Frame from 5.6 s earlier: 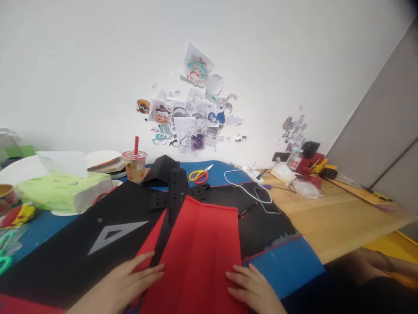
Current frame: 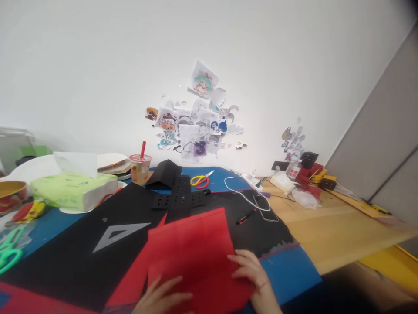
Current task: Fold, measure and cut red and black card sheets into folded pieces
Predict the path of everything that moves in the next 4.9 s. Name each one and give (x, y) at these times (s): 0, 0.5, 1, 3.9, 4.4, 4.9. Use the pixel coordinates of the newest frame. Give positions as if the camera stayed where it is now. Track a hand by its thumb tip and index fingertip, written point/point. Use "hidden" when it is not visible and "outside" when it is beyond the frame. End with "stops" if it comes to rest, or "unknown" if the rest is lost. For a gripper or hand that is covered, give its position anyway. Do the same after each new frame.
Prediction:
large red card sheet: (195, 260) (197, 270) (200, 235) hidden hidden (197, 244)
black and red pen: (246, 217) (246, 217) (246, 217) (246, 217) (246, 217) (240, 224)
right hand: (238, 277)/(231, 275) (243, 284)/(223, 283) (233, 259)/(228, 253) unknown

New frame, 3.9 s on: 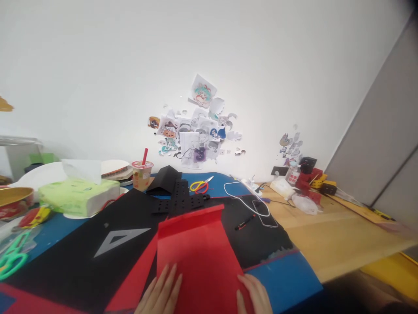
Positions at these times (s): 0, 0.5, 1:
black and red pen: (244, 223) (244, 223) (237, 228)

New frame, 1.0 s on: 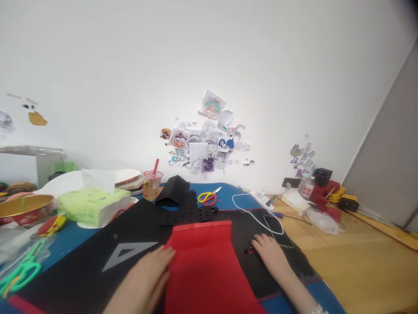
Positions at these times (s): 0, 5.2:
large red card sheet: (206, 269) (216, 263)
black and red pen: (251, 249) (240, 261)
right hand: (264, 245)/(253, 244) (253, 295)/(237, 267)

